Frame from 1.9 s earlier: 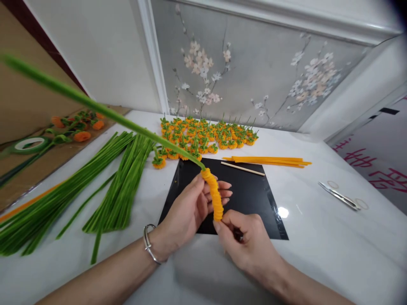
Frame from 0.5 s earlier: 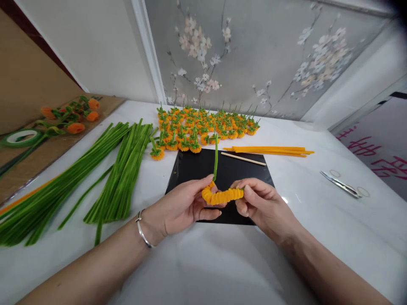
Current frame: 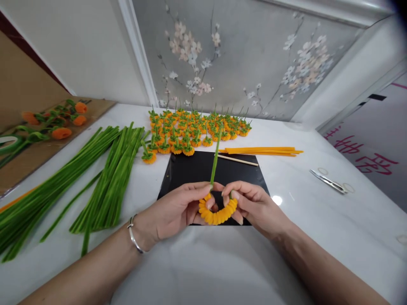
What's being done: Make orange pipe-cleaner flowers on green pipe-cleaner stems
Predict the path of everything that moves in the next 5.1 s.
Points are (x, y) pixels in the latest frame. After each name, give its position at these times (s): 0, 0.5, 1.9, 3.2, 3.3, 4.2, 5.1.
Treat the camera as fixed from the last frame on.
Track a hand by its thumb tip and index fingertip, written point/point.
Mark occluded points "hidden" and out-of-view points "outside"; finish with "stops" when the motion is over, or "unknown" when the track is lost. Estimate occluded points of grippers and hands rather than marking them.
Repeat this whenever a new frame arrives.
orange pipe-cleaner coil on green stem: (217, 218) (208, 214) (192, 196) (200, 180) (201, 180) (206, 175) (205, 174)
left hand: (212, 186)/(220, 189) (218, 188)/(219, 199) (206, 221)/(209, 200) (208, 190)/(206, 180) (208, 187)/(207, 178) (216, 194)/(207, 166) (207, 179)/(207, 167)
right hand: (231, 192)/(224, 197) (223, 200)/(223, 203) (231, 206)/(222, 218) (271, 186)/(271, 170) (273, 188)/(267, 174) (225, 206)/(218, 213) (249, 196)/(239, 192)

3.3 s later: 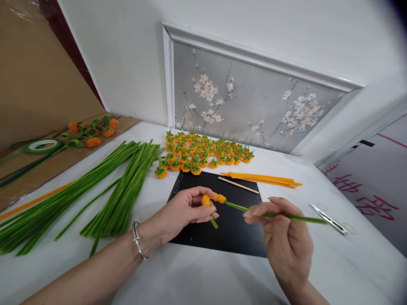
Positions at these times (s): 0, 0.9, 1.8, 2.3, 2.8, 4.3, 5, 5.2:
orange pipe-cleaner coil on green stem: (211, 198) (215, 195) (216, 193) (214, 192) (211, 189) (217, 197) (222, 199) (222, 199)
left hand: (216, 206)/(215, 198) (223, 213)/(216, 186) (216, 198)/(216, 187) (216, 200)/(215, 190) (213, 197)/(212, 186) (218, 200)/(217, 188) (223, 205)/(220, 197) (223, 204)/(219, 195)
right hand: (275, 214)/(270, 200) (230, 227)/(223, 234) (253, 219)/(245, 213) (235, 231)/(225, 234) (239, 222)/(229, 228) (234, 227)/(228, 229) (232, 227)/(227, 231) (231, 228)/(229, 233)

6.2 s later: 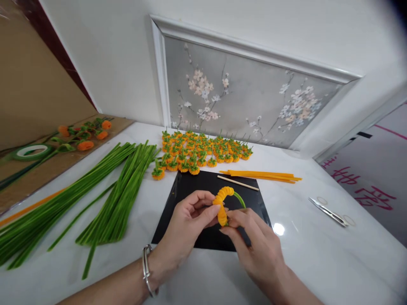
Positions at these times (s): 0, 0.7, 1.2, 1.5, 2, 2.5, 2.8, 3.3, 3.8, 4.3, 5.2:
orange pipe-cleaner coil on green stem: (220, 200) (221, 200) (221, 200) (220, 200) (220, 200) (220, 200) (222, 199) (221, 199) (216, 199) (218, 206) (229, 237)
left hand: (222, 206)/(217, 202) (222, 208)/(219, 202) (220, 209)/(218, 207) (220, 210)/(216, 207) (219, 209)/(215, 207) (220, 208)/(216, 210) (221, 210)/(218, 208) (221, 205)/(217, 196) (216, 200)/(215, 198) (220, 206)/(223, 205) (231, 225)/(228, 231)
right hand: (230, 224)/(225, 222) (231, 224)/(226, 214) (229, 226)/(222, 215) (228, 228)/(221, 218) (229, 228)/(220, 220) (230, 228)/(220, 220) (232, 223)/(222, 218) (223, 223)/(220, 216) (227, 224)/(219, 226) (232, 217)/(226, 212) (231, 216)/(230, 225)

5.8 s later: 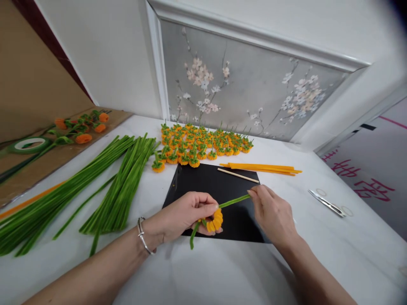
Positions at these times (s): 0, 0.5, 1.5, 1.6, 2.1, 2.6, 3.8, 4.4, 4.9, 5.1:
orange pipe-cleaner coil on green stem: (215, 221) (214, 215) (212, 207) (211, 204) (221, 205) (223, 204) (214, 214) (206, 206) (207, 194) (209, 195)
left hand: (223, 206)/(219, 214) (218, 203)/(222, 200) (219, 211)/(220, 214) (221, 210)/(221, 213) (219, 194)/(222, 196) (222, 204)/(220, 195) (222, 220)/(234, 201) (221, 211)/(216, 209) (220, 196)/(217, 189) (220, 195)/(217, 188)
right hand: (252, 191)/(252, 197) (232, 205)/(225, 204) (231, 215)/(225, 203) (225, 220)/(221, 198) (232, 209)/(225, 196) (230, 210)/(226, 195) (228, 212)/(226, 209) (235, 209)/(236, 219) (236, 209)/(235, 204) (215, 220)/(213, 225)

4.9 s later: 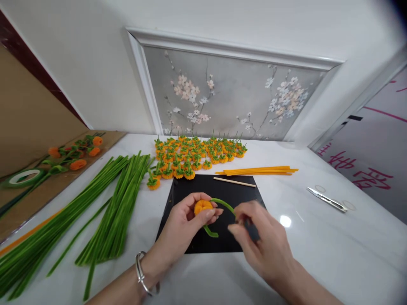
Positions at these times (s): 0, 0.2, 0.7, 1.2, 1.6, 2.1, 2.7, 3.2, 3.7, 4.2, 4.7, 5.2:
orange pipe-cleaner coil on green stem: (203, 209) (205, 209) (213, 215) (220, 213) (218, 215) (219, 221) (218, 222) (217, 222) (212, 221) (216, 221) (219, 218) (222, 231)
left hand: (216, 210)/(213, 202) (215, 209)/(213, 201) (212, 204)/(221, 207) (221, 212)/(229, 222) (220, 209)/(228, 221) (223, 212)/(228, 225) (223, 210)/(218, 228) (224, 211)/(222, 226) (214, 204)/(217, 221) (216, 207)/(223, 212) (226, 228)/(227, 216) (228, 236)/(233, 240)
right hand: (232, 222)/(231, 217) (214, 236)/(212, 241) (226, 227)/(215, 224) (229, 222)/(221, 227) (230, 222)/(220, 213) (237, 221)/(223, 223) (222, 238)/(222, 246) (225, 236)/(216, 237) (230, 228)/(228, 221) (224, 218)/(226, 224) (231, 218)/(232, 228) (233, 221)/(225, 228)

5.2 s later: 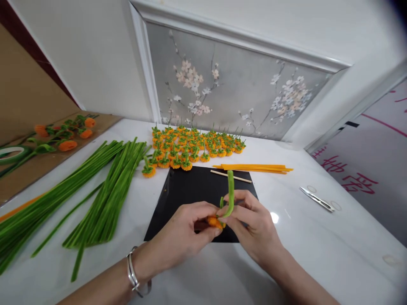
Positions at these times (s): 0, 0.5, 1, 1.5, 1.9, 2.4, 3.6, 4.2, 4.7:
orange pipe-cleaner coil on green stem: (216, 222) (212, 218) (212, 216) (210, 217) (211, 214) (213, 223) (207, 225) (206, 228) (206, 236)
left hand: (221, 227)/(226, 231) (222, 227)/(225, 218) (223, 227)/(224, 204) (215, 224)/(226, 212) (217, 215)/(224, 202) (220, 231)/(231, 229) (217, 228)/(215, 240) (215, 239)/(217, 237) (209, 255)/(218, 252)
right hand: (227, 213)/(219, 220) (224, 215)/(218, 222) (221, 215)/(225, 227) (217, 211)/(222, 220) (237, 203)/(233, 198) (223, 222)/(215, 225) (222, 220)/(216, 228) (223, 225)/(207, 232) (225, 242)/(215, 249)

